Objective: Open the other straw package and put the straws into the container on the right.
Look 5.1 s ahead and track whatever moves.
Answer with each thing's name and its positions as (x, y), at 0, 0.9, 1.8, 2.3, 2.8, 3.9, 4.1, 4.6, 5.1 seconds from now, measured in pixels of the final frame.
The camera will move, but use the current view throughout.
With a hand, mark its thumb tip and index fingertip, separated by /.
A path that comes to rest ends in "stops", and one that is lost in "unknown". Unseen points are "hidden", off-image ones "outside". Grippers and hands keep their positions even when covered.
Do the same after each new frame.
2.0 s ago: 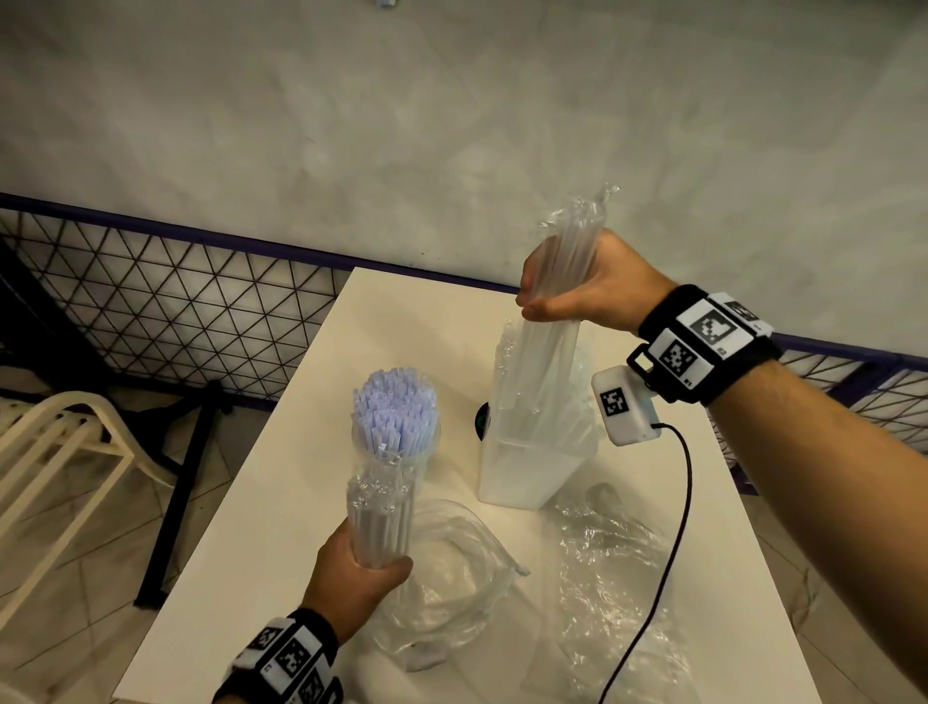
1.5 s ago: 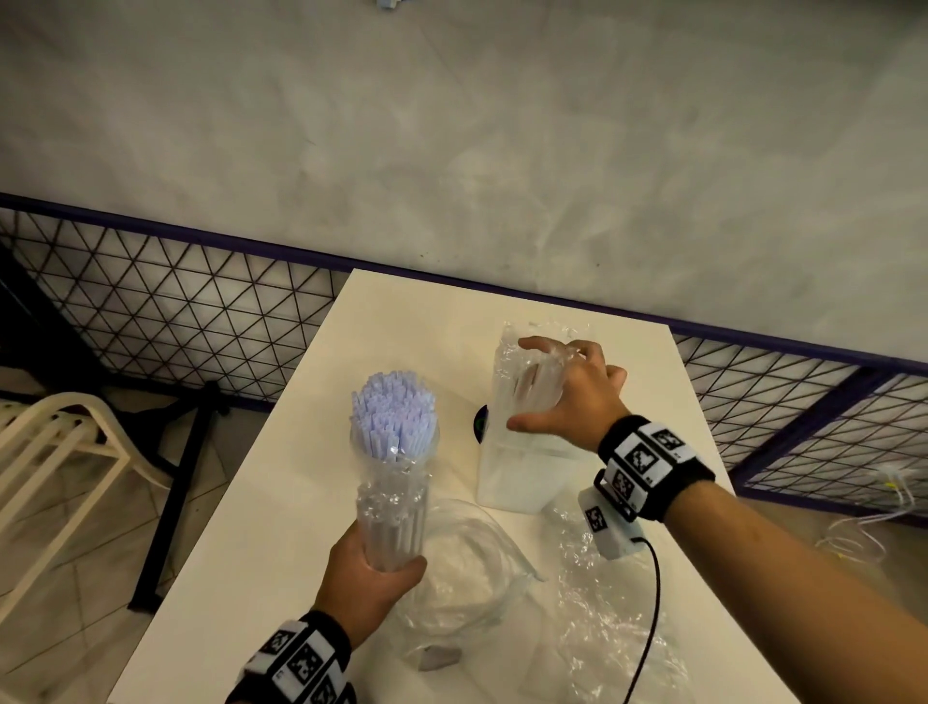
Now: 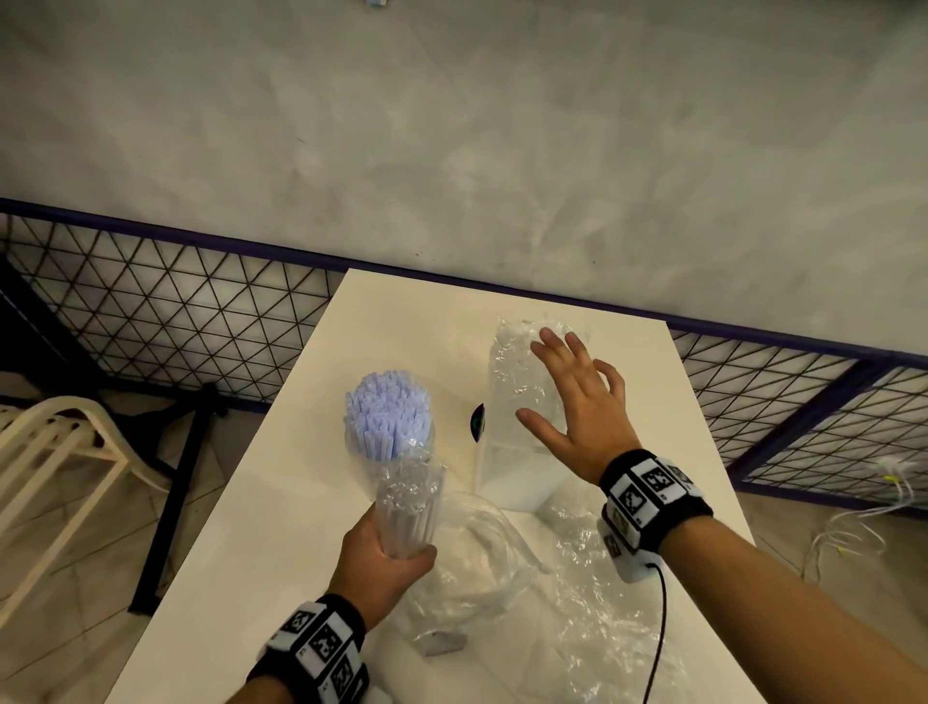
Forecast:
bundle of clear wrapped straws: (407, 514) (424, 521) (402, 524) (398, 524) (396, 527) (395, 529) (391, 530) (392, 527) (399, 523)
bundle of clear wrapped straws: hidden hidden (469, 513) (545, 389) (573, 338) (543, 395) hidden hidden hidden
left hand: (436, 557)/(418, 518) (458, 564)/(440, 517) (435, 562)/(434, 537) (426, 564)/(425, 547) (425, 565)/(424, 548) (422, 570)/(420, 552) (420, 570)/(417, 553) (423, 569)/(421, 549) (425, 562)/(424, 545)
right hand: (524, 408)/(535, 347) (430, 546)/(425, 505) (440, 535)/(438, 525) (519, 385)/(513, 371) (560, 304)/(560, 299) (509, 430)/(523, 382) (522, 463)/(532, 359) (490, 425)/(481, 308) (493, 429)/(492, 389)

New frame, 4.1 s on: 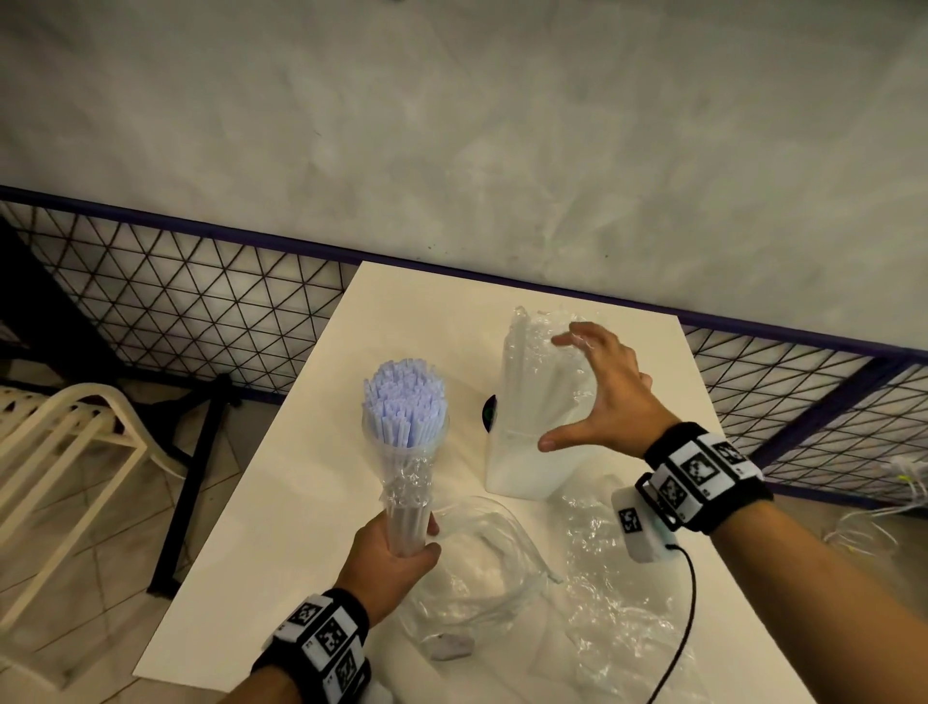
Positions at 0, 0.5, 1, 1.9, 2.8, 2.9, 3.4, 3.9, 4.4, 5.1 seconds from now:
bundle of clear wrapped straws: (407, 512) (408, 509) (414, 506) (456, 500) (434, 513) stops
bundle of clear wrapped straws: hidden hidden hidden hidden (506, 513) (512, 505) (622, 320) (563, 396) hidden hidden
left hand: (435, 551)/(433, 535) (439, 550)/(436, 532) (441, 544)/(438, 528) (491, 530)/(490, 497) (467, 539)/(458, 526) (466, 535)/(455, 528) (461, 535)/(451, 533) stops
right hand: (537, 449)/(547, 348) (506, 411)/(498, 297) (508, 417)/(506, 377) (462, 522)/(442, 459) (476, 541)/(475, 528) (478, 531)/(479, 519) (588, 323)/(591, 311) (525, 430)/(547, 385) (534, 373)/(527, 343) (542, 387)/(569, 337)

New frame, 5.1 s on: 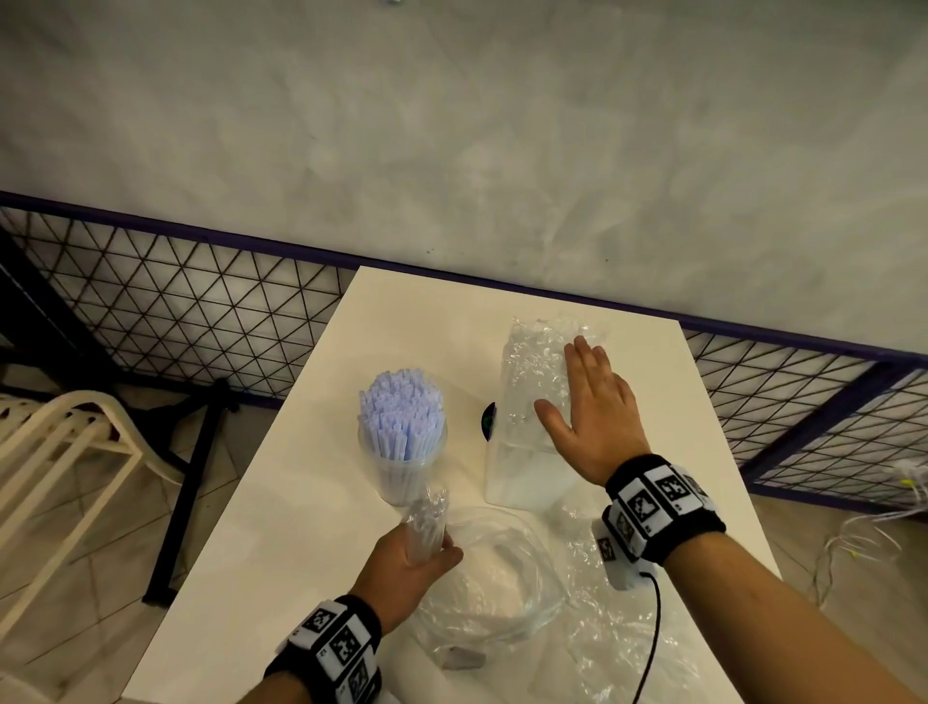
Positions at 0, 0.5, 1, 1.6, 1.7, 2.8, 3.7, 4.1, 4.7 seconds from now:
bundle of clear wrapped straws: (425, 530) (428, 526) (427, 519) (467, 529) (471, 518) (611, 339) (566, 395) hidden hidden
translucent plastic bag with white label: (487, 586) (487, 586) (487, 586) (487, 586) (487, 586) (499, 546) (466, 565) stops
left hand: (458, 553)/(447, 553) (459, 550)/(447, 553) (462, 528)/(459, 535) (511, 574)/(497, 530) (511, 579)/(504, 530) (467, 536)/(469, 498) (386, 612)/(459, 509) unknown
right hand: (542, 400)/(569, 347) (498, 385)/(535, 332) (521, 349)/(543, 310) (439, 573)/(407, 539) (439, 553)/(415, 529) (585, 314)/(578, 312) (525, 427)/(534, 359) unknown

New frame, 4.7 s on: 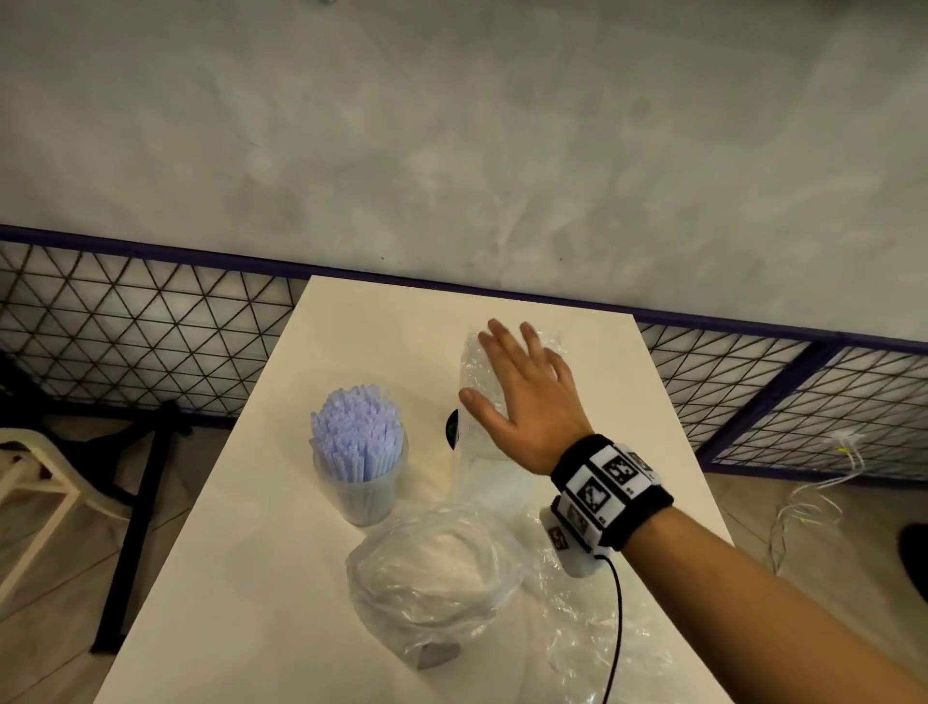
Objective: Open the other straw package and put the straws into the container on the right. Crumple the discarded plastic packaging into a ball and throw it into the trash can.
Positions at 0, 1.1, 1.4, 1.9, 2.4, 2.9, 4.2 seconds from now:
translucent plastic bag with white label: (435, 584) (435, 584) (435, 584) (435, 584) (466, 602) (517, 633) (514, 544)

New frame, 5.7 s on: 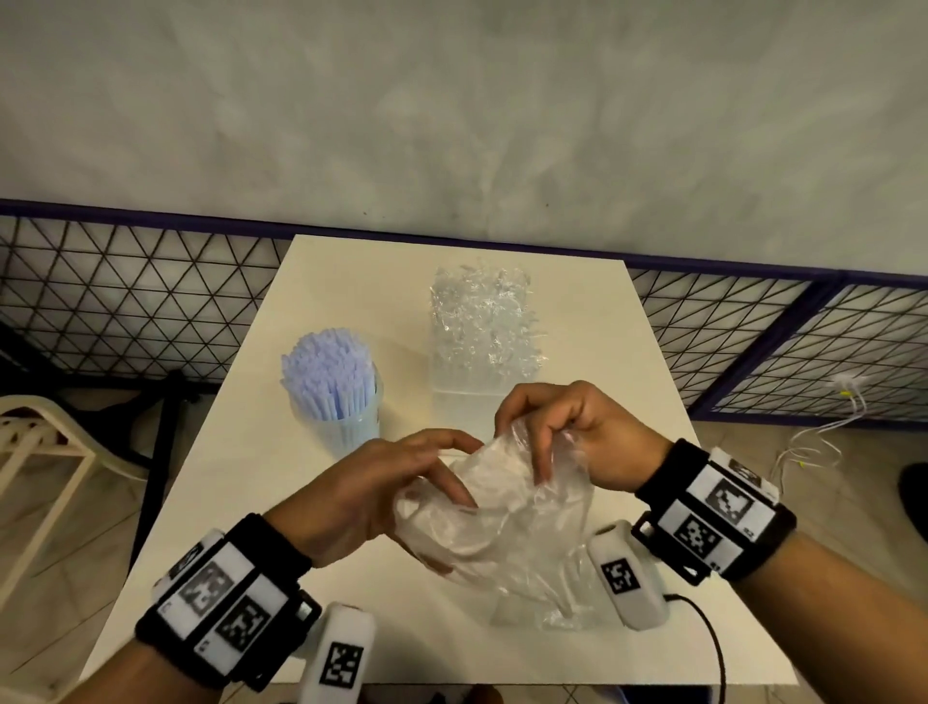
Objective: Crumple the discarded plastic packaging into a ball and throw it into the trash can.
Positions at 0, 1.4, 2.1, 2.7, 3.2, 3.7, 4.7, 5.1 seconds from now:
translucent plastic bag with white label: (496, 515) (496, 470) (452, 503) (506, 511) (533, 532) (537, 533) (520, 520) hidden
clear crinkly plastic wrapper: (563, 581) (563, 581) (571, 533) (609, 508) (617, 507) (628, 531) (573, 508) (534, 480)
left hand: (452, 483)/(471, 508) (478, 437)/(498, 435) (425, 515)/(467, 531) (553, 495)/(512, 539) (562, 496)/(572, 538) (520, 428)/(575, 523) (540, 489)/(531, 488) (529, 465)/(540, 489)
right hand: (536, 465)/(531, 479) (552, 458)/(513, 459) (594, 542)/(639, 503) (652, 516)/(650, 513) (677, 502)/(654, 449) (679, 490)/(678, 501) (622, 486)/(601, 420) (584, 441)/(591, 398)

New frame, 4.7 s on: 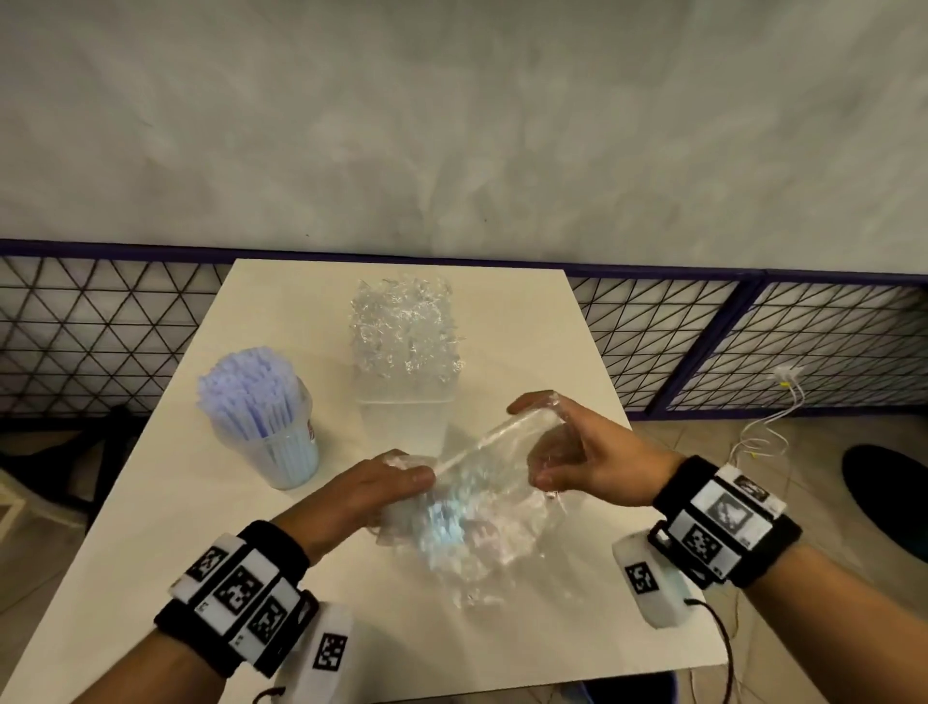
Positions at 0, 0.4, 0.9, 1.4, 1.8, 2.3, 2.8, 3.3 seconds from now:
clear crinkly plastic wrapper: (486, 505) (452, 481) (468, 473) (473, 464) (484, 483) (470, 442) (478, 422) (475, 426)
left hand: (437, 485)/(446, 489) (446, 467)/(457, 490) (463, 468)/(475, 459) (452, 443)/(462, 505) (464, 470)/(471, 493) (457, 456)/(439, 475) (488, 445)/(487, 447) (503, 450)/(522, 429)
right hand: (535, 480)/(511, 417) (493, 438)/(495, 396) (477, 464)/(509, 475) (511, 449)/(511, 402) (510, 453)/(495, 452) (494, 440)/(505, 409) (495, 423)/(516, 421) (484, 466)/(482, 438)

